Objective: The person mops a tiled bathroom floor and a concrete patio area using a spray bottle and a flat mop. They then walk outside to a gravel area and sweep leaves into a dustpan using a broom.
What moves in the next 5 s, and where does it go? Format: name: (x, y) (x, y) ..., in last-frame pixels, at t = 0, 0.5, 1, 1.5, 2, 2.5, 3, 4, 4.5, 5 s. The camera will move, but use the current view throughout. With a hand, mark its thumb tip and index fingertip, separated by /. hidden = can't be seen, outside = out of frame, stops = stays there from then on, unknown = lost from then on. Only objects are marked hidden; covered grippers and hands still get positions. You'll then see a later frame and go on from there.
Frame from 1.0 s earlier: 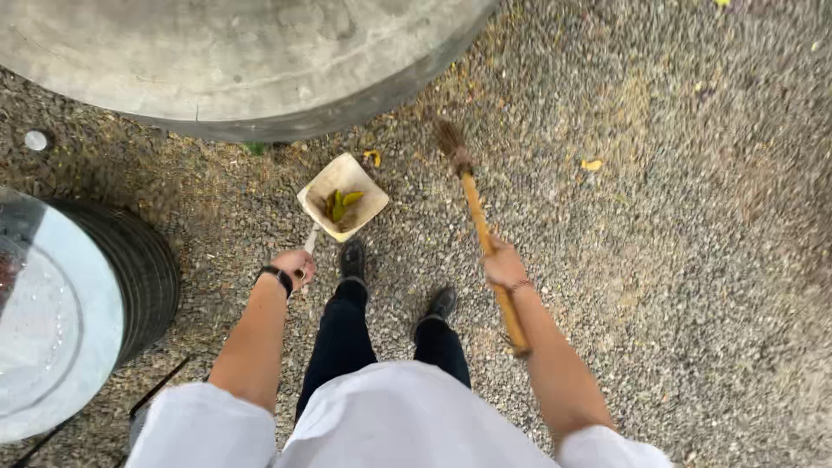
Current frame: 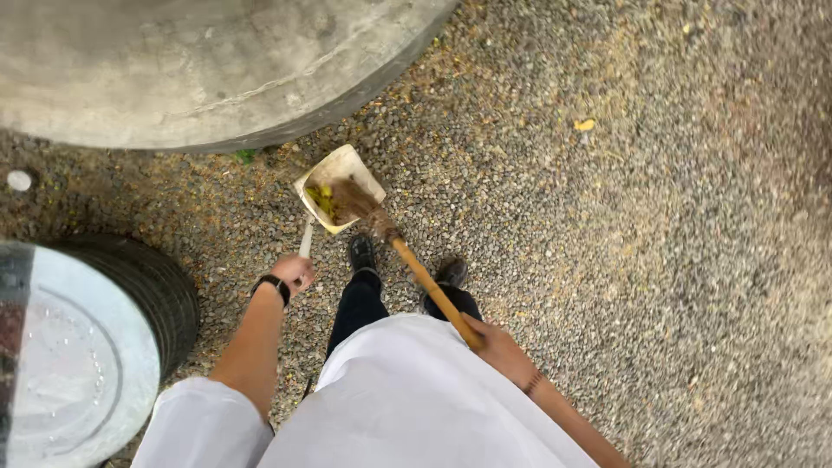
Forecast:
wooden-handled stick broom: (408, 257) (610, 268) (682, 261) (652, 175) (669, 160) (823, 70) outside outside outside outside
white long-handled dustpan: (339, 190) (494, 146) (631, 89) (637, 66) (640, 48) outside outside outside outside outside
pile of yellow and brown leaves: (325, 200) (480, 153) (620, 82) (630, 54) (634, 40) outside outside outside outside outside
yellow leaf: (585, 125) (585, 125) (585, 125) (581, 102) (535, 112) hidden hidden hidden hidden hidden
left hand: (314, 263)/(313, 264) (425, 203)/(425, 206) (557, 108)/(558, 110) (597, 70)/(588, 74) (597, 55)/(587, 61) outside outside outside outside outside
right hand: (470, 344)/(465, 314) (595, 317)/(605, 298) (670, 274)/(674, 268) (655, 205)/(657, 193) (673, 178)/(665, 172) (814, 95)/(812, 94) outside outside outside outside

